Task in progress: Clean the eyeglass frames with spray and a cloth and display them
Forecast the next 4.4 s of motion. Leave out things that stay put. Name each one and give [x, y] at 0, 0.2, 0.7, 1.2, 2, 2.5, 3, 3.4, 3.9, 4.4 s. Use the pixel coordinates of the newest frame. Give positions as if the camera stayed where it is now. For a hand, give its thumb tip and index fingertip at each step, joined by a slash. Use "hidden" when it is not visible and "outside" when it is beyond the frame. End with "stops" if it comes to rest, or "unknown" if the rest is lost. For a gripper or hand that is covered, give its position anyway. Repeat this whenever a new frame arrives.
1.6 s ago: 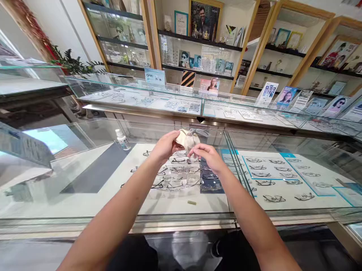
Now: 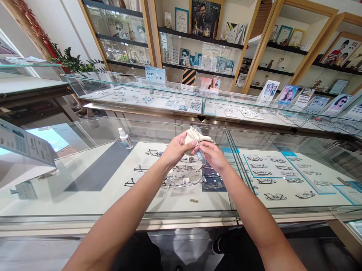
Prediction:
cream cleaning cloth: [195, 138] [194, 138] [191, 141] [191, 142] [192, 142] [191, 143] [190, 143] [189, 143] [199, 156] [198, 154]
silver thin-rimmed eyeglasses: [198, 148] [197, 147] [196, 150] [195, 150] [197, 150] [195, 151] [194, 150] [203, 138] [206, 135] [203, 137]
left hand: [200, 143]/[197, 139] [201, 145]/[196, 142] [193, 141]/[194, 143] [192, 134]/[192, 146] [195, 138]/[195, 141] [191, 133]/[192, 145] [193, 134]/[192, 144] [187, 129]/[193, 140] [202, 141]/[201, 154] [202, 141]/[205, 148]
right hand: [198, 145]/[196, 150] [197, 147]/[194, 153] [198, 146]/[196, 152] [196, 148]/[193, 154] [199, 145]/[197, 151] [197, 148]/[195, 154] [193, 150]/[190, 157] [207, 139]/[204, 143] [209, 138]/[206, 140] [203, 141]/[199, 142]

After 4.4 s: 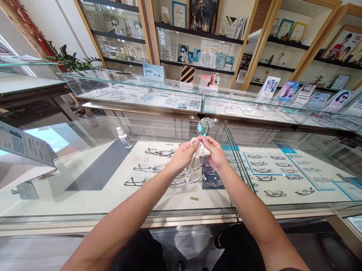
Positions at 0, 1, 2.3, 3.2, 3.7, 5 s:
cream cleaning cloth: [197, 153] [200, 148] [200, 148] [196, 149] [193, 142] [187, 145]
silver thin-rimmed eyeglasses: [203, 135] [204, 136] [204, 135] [205, 133] [196, 137] [193, 148]
left hand: [201, 140]/[204, 146] [208, 150]/[208, 145] [208, 152]/[208, 142] [195, 135]/[199, 146] [194, 136]/[199, 143] [187, 131]/[192, 146]
right hand: [203, 139]/[198, 141] [205, 137]/[202, 141] [205, 137]/[200, 138] [207, 137]/[203, 139] [197, 144]/[194, 148] [193, 150]/[190, 154]

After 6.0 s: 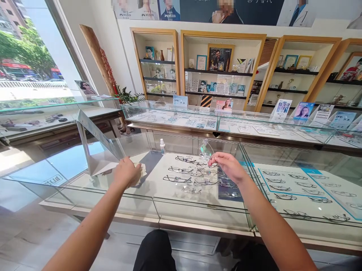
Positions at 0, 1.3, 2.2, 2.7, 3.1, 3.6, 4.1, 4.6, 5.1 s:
silver thin-rimmed eyeglasses: [207, 156] [217, 119] stops
left hand: [145, 161]/[138, 157] [211, 121]/[201, 112] [212, 121]/[201, 114] [212, 120]/[202, 114] [212, 120]/[202, 113] [211, 120]/[202, 113] [212, 121]/[200, 111] [212, 121]/[203, 111] [213, 123]/[206, 111]
right hand: [214, 157]/[213, 163] [232, 122]/[235, 117] [225, 123]/[229, 119] [225, 123]/[229, 121] [225, 122]/[231, 119] [225, 122]/[230, 119] [235, 115]/[232, 116] [234, 116]/[232, 117] [233, 119]/[231, 117]

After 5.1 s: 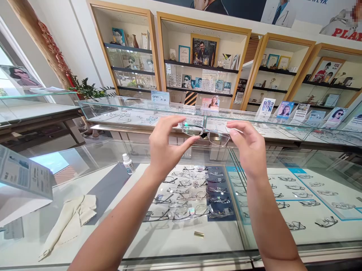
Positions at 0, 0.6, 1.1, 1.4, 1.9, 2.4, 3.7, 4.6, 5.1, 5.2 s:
silver thin-rimmed eyeglasses: [205, 132] [205, 139] [207, 144] [207, 145] [206, 143] [179, 160] hidden hidden hidden hidden
black-rimmed eyeglasses: hidden hidden hidden hidden [159, 183] [159, 183] [159, 183] [167, 181] [166, 170] [172, 165]
left hand: [199, 137]/[188, 120] [205, 145]/[202, 127] [208, 150]/[202, 128] [208, 150]/[202, 128] [203, 146]/[203, 149] [187, 172]/[187, 170] [157, 183]/[159, 183] [165, 181]/[164, 177] [166, 170]/[164, 170] [172, 164]/[170, 165]
right hand: [230, 132]/[227, 130] [213, 140]/[212, 144] [211, 144]/[211, 149] [211, 144]/[211, 148] [209, 141]/[208, 144] [185, 170]/[181, 173] [218, 172]/[221, 182] [220, 172]/[226, 184] [221, 170]/[224, 184] [220, 167]/[222, 183]

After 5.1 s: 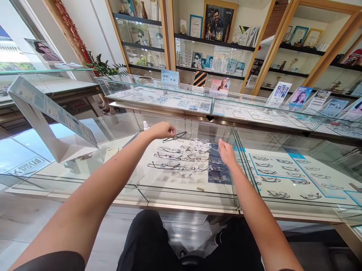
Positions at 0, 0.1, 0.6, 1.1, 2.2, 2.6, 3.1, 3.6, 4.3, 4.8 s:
black-rimmed eyeglasses: [175, 136] [180, 131] [201, 130] [202, 133] [199, 130] [191, 126] [199, 129] stops
left hand: [175, 138]/[173, 138] [180, 132]/[178, 133] [201, 129]/[199, 131] [203, 134]/[201, 136] [200, 131]/[198, 133] [192, 125]/[189, 127] [200, 131]/[198, 133] [200, 132]/[199, 133] stops
right hand: [220, 139]/[221, 152] [219, 137]/[220, 151] [209, 131]/[207, 135] [202, 140]/[204, 144] [214, 134]/[216, 139] [212, 137]/[212, 138] [202, 145]/[197, 134] [200, 147]/[199, 132] [213, 135]/[215, 124] [209, 138]/[207, 137]

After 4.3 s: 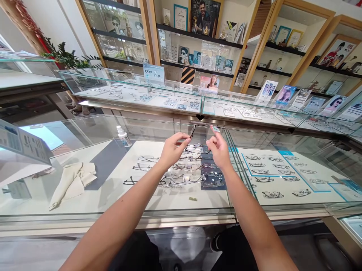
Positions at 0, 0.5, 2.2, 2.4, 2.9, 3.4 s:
black-rimmed eyeglasses: [191, 136] [191, 137] [212, 138] [213, 137] [200, 145] [196, 146]
small spray bottle: [123, 136] [123, 136] hidden [129, 119] [177, 144] [181, 147]
right hand: [206, 141]/[207, 127] [201, 144]/[198, 142] [209, 140]/[206, 141] [211, 139]/[207, 140] [199, 144]/[195, 149] [197, 146]/[192, 153]

